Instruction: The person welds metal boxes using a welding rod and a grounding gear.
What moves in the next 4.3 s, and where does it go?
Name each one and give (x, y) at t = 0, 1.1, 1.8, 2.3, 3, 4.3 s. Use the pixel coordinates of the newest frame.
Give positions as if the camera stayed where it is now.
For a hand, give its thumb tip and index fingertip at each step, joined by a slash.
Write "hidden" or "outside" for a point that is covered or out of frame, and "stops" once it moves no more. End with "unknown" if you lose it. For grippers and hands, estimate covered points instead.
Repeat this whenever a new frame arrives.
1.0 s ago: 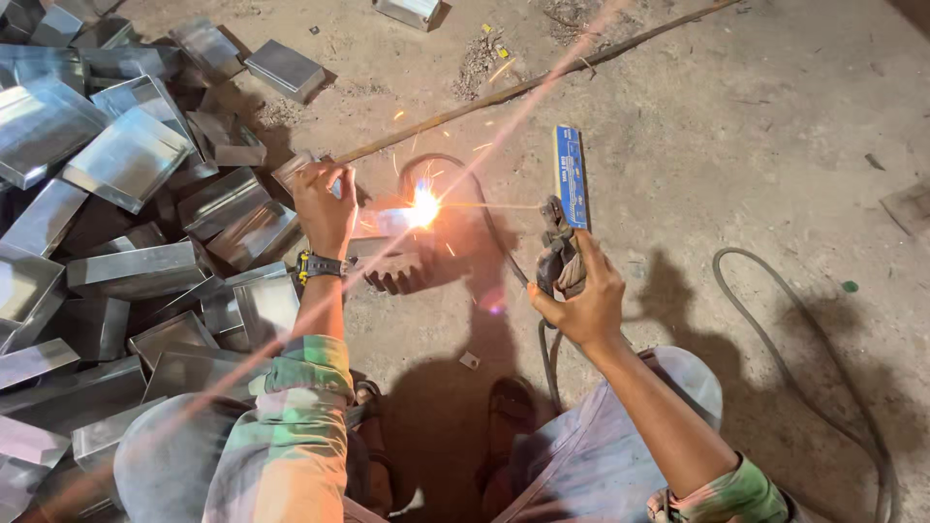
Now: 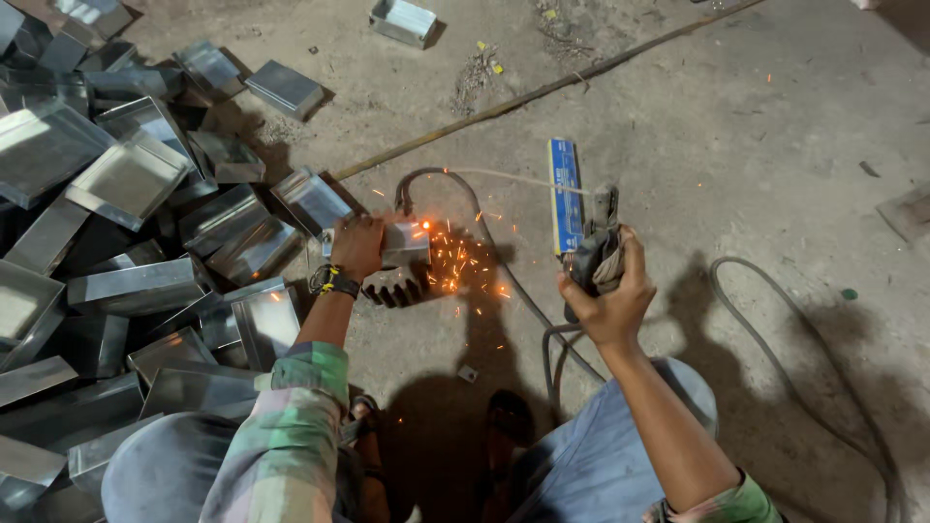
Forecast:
electrode holder with welding rod: (597, 244) (620, 249) (605, 254) (603, 254) (571, 257) (551, 259)
shiny sheet metal box: (381, 243) outside outside outside hidden hidden
shiny sheet metal box: (267, 323) (265, 335) (270, 325) (375, 235) (379, 224) (379, 224)
left hand: (399, 260)/(383, 224) (316, 300)/(291, 293) (308, 307)/(294, 319) (372, 221)/(369, 217) (300, 254)/(283, 257) (293, 256)/(278, 256)
right hand: (563, 273)/(613, 226) (589, 270)/(634, 233) (578, 276)/(618, 235) (578, 276)/(617, 235) (551, 294)/(586, 241) (533, 295)/(570, 237)

